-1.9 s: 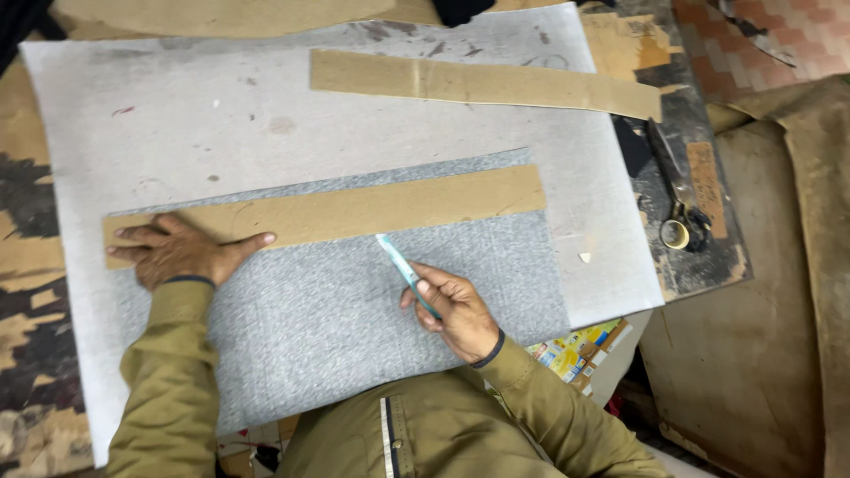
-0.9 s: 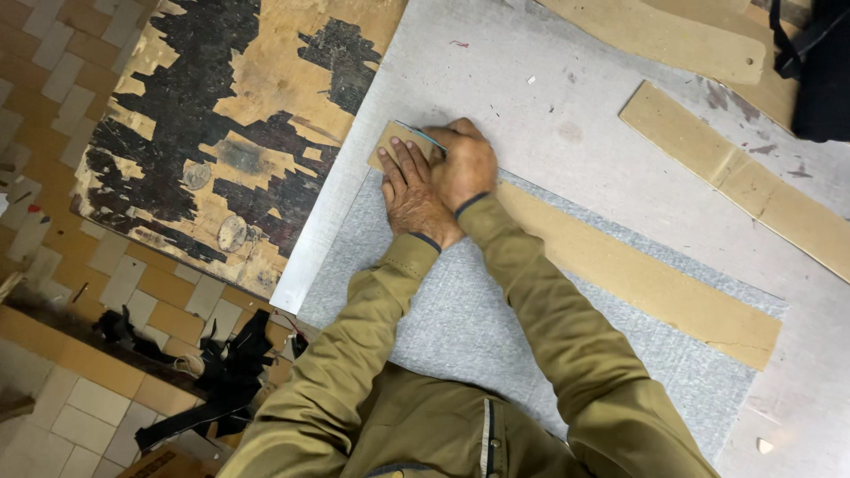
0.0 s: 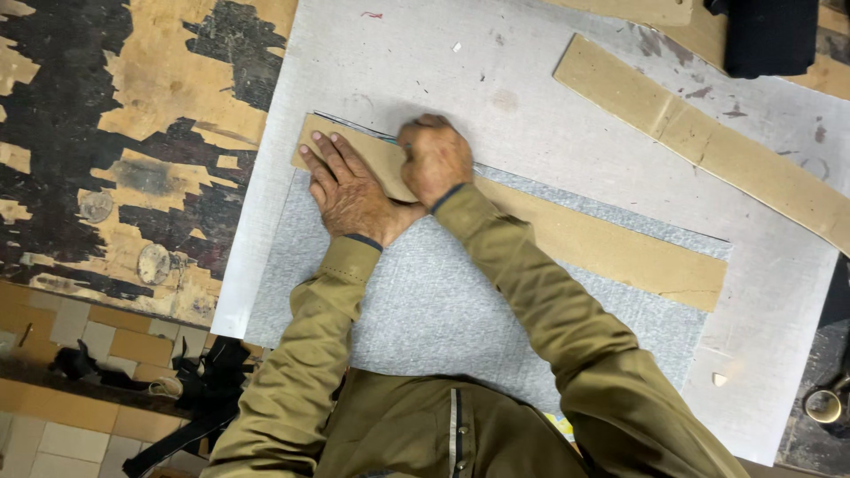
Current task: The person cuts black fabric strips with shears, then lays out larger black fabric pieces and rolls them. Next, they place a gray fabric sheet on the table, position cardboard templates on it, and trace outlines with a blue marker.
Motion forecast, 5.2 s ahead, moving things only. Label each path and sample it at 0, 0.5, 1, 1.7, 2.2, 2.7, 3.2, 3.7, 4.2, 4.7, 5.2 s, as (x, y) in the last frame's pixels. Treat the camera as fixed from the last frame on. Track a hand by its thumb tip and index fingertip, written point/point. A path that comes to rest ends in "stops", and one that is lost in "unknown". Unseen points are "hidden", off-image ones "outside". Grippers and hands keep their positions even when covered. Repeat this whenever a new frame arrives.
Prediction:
blue pen-shaped cutter: (396, 139) (564, 203) (749, 269) (712, 313) (704, 315) (299, 173) (401, 207) (495, 238) (694, 309) (806, 293) outside
straight cardboard template strip: (518, 219) (502, 209) (499, 216) (493, 213) (484, 214) (504, 216) (499, 213) (505, 218) (491, 215) (500, 233) (484, 285)
gray fabric strip: hidden hidden hidden hidden hidden hidden hidden hidden hidden (574, 229) (651, 322)
left hand: (432, 207)/(329, 138) (534, 252)/(556, 222) (552, 263)/(564, 235) (406, 185)/(434, 185) (318, 149)/(374, 163) (367, 160)/(328, 149) (372, 161)/(324, 152) (462, 192)/(437, 191) (531, 217)/(550, 223) (530, 250)/(566, 228) (492, 267)/(518, 201)
right hand: (414, 152)/(402, 142) (578, 219)/(571, 210) (755, 279)/(748, 272) (684, 306)/(709, 293) (665, 309)/(691, 294) (324, 190)/(299, 171) (342, 196)/(322, 173) (505, 252)/(492, 239) (711, 320)/(690, 301) (780, 300)/(782, 296) outside

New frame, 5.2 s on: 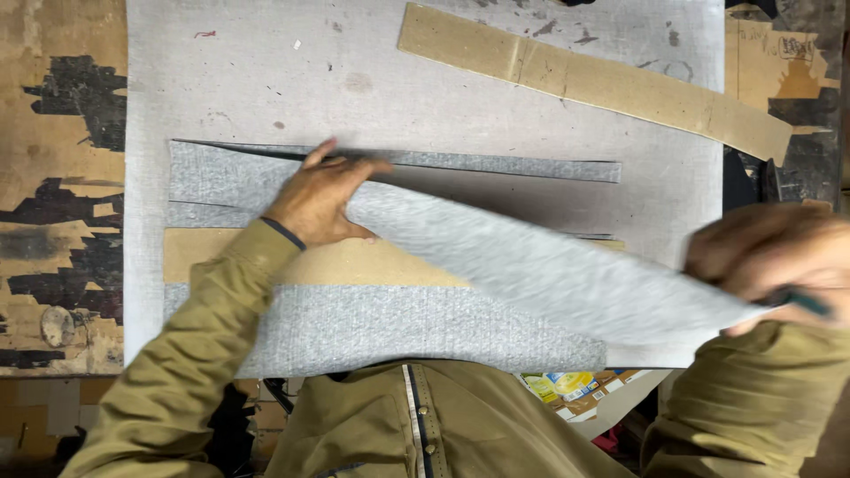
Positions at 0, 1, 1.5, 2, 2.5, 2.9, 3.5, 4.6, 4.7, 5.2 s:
blue pen-shaped cutter: (797, 300) (573, 168) (518, 279) (599, 309) (591, 303) (591, 293) stops
straight cardboard template strip: (379, 264) (379, 264) (379, 264) (370, 258) (371, 253) (409, 248) (370, 245) (390, 246) (390, 246) (400, 245)
gray fabric strip: (471, 246) (399, 64) stops
thin gray fabric offcut: (398, 157) (401, 163) (176, 388) hidden hidden hidden hidden hidden hidden hidden
left hand: (373, 241)/(378, 171) (340, 189)/(339, 180) (185, 389)/(185, 389) (208, 288)/(180, 261) (204, 285)/(181, 259) (216, 268)/(193, 240) (208, 273)/(189, 250) (210, 268)/(189, 241) (211, 266)/(191, 240) (194, 271)/(185, 243)
right hand: (718, 324)/(713, 313) (543, 182)/(552, 163) (502, 274)/(503, 257) (578, 299)/(602, 271) (575, 290)/(592, 269) (572, 283)/(593, 261) stops

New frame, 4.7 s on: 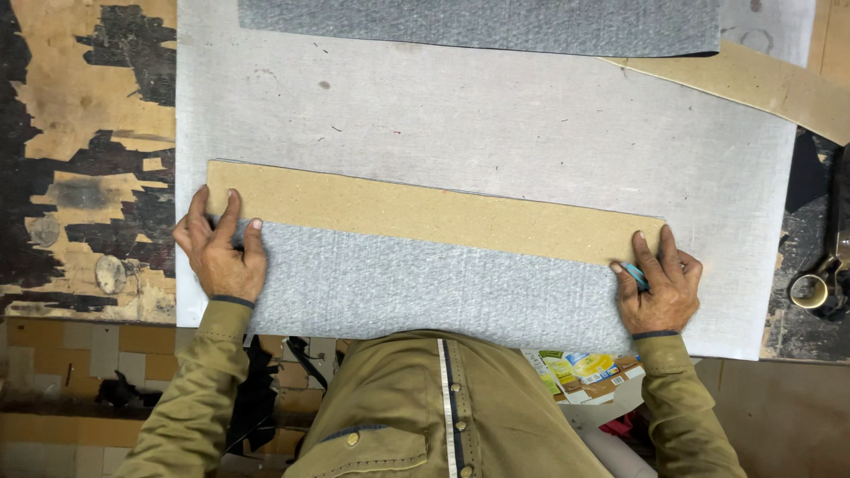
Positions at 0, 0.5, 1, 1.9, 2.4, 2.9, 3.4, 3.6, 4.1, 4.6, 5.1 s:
blue pen-shaped cutter: (635, 275) (635, 271) (657, 273) (197, 214) (409, 237) (497, 250) (681, 277) (688, 248) (746, 207) (734, 101) (651, 310)
straight cardboard template strip: (433, 214) (445, 213) (446, 215) (425, 220) (430, 211) (408, 217) (416, 215) (416, 215) (468, 162) (460, 13) (460, 13)
gray fabric strip: hidden hidden hidden hidden hidden hidden hidden hidden (476, 134) (453, 33) (453, 33)
left hand: (258, 224)/(240, 198) (243, 227)/(235, 199) (225, 208)/(227, 199) (298, 198)/(270, 180) (284, 195)/(286, 188) (472, 216)/(490, 219) (423, 206)/(481, 199) (318, 223)/(333, 156) (276, 158)/(281, 132) (282, 102)/(270, 49) (246, 258)/(214, 244)
right hand: (612, 265)/(636, 239) (613, 261)/(638, 239) (616, 263)/(648, 241) (223, 223)/(192, 209) (417, 246)/(396, 235) (519, 273)/(498, 252) (703, 288)/(685, 270) (668, 260)/(683, 240) (694, 183)/(709, 180) (697, 85)/(731, 70) (634, 295)/(649, 306)

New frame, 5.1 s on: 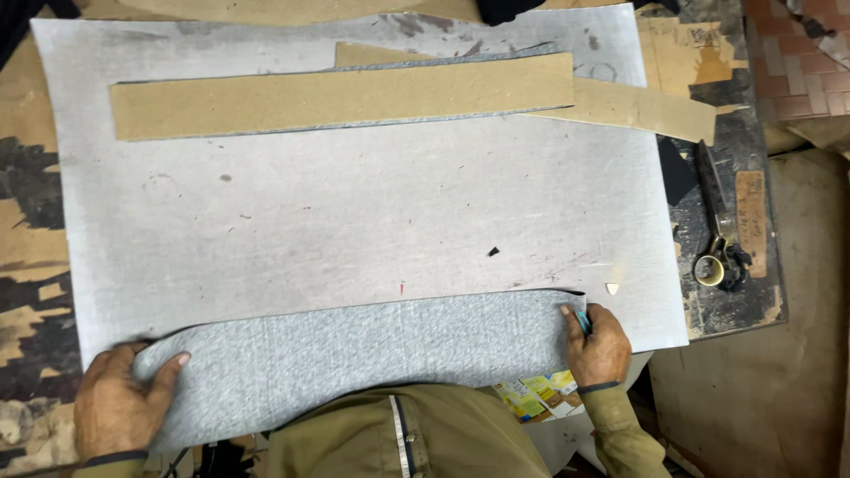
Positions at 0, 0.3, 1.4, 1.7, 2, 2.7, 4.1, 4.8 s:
blue pen-shaped cutter: (583, 321) (607, 339) (560, 123) (488, 80) (506, 63) (530, 233) (551, 213) (552, 204)
straight cardboard template strip: (345, 100) (345, 100) (345, 100) (317, 98) (318, 97) (280, 235) (325, 234) (323, 228)
gray fabric sheet: (361, 352) (369, 354) (339, 283) (349, 285) (360, 272) (335, 297) stops
left hand: (177, 366)/(138, 360) (129, 384)/(113, 407) (131, 236)/(129, 223) (124, 227)/(127, 209) (124, 219)/(119, 203) (133, 268)/(129, 262) (138, 298)/(98, 271) (141, 296)/(107, 262)
right hand: (565, 311)/(581, 318) (599, 313)/(603, 326) (521, 124)/(542, 97) (468, 123)/(444, 62) (488, 115)/(468, 80) (501, 238)/(528, 201) (520, 211)/(560, 178) (540, 197)/(557, 183)

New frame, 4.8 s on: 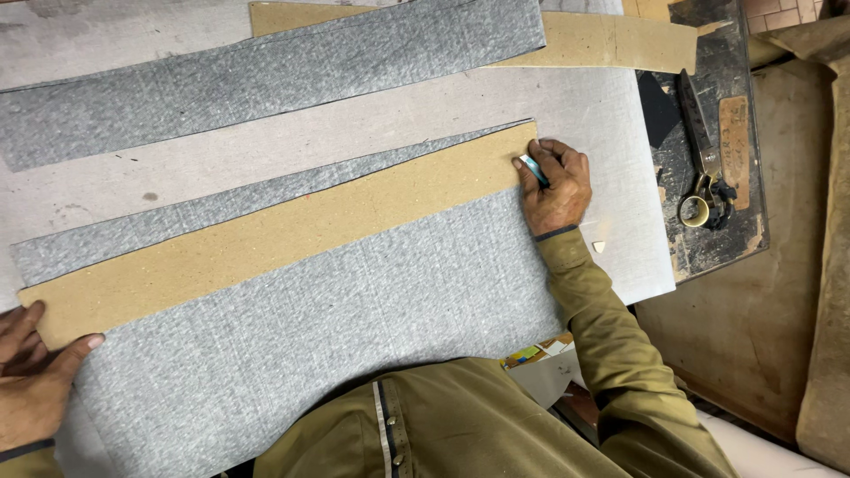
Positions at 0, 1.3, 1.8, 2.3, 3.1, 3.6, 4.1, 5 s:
straight cardboard template strip: (286, 227) (279, 215) (283, 214) (273, 229) (288, 226) (286, 227) (312, 213) (284, 225)
left hand: (95, 336)/(43, 308) (37, 326)/(23, 290) unknown
right hand: (518, 162)/(535, 144) (515, 159)/(522, 139) (510, 186)/(574, 116) (513, 191)/(569, 118) (512, 193)/(531, 142) (511, 193)/(528, 142) (510, 194)/(526, 146) (504, 191)/(527, 144)

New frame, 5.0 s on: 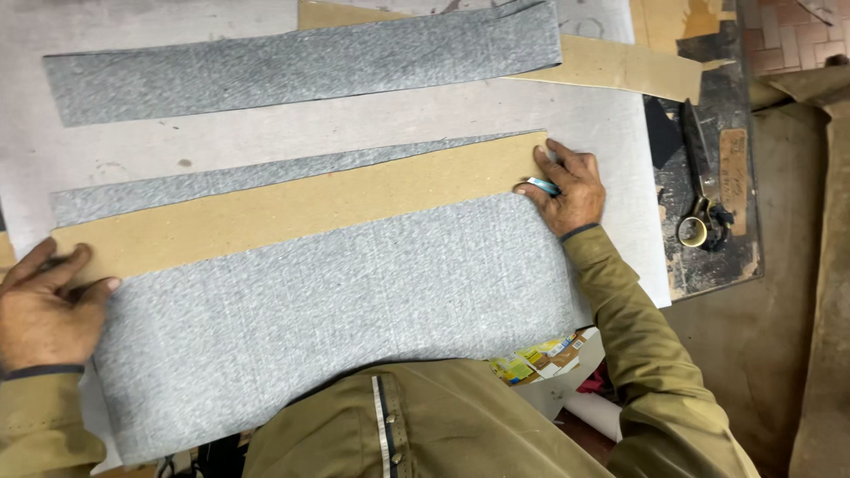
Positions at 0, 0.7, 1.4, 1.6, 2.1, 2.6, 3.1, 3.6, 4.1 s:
blue pen-shaped cutter: (542, 186) (547, 185) (32, 227) (23, 229) (338, 161) (511, 131) (500, 182) (244, 256) (55, 283)
straight cardboard template strip: (305, 206) (325, 201) (331, 200) (321, 197) (311, 200) (304, 202) (321, 201) (320, 205) (280, 208)
left hand: (111, 284)/(83, 254) (198, 251)/(113, 267) (188, 248)/(60, 243) (192, 245)/(60, 243) (235, 240)/(165, 199) (341, 227)/(345, 188) (325, 231)/(333, 195) (143, 228)/(122, 226) (161, 226)/(115, 224)
right hand: (515, 193)/(540, 151) (521, 200)/(535, 151) (52, 223)/(18, 218) (32, 238)/(21, 221) (355, 165)/(337, 163) (525, 136)/(515, 134) (491, 194)/(504, 160) (269, 259)/(235, 253) (97, 290)/(48, 281)

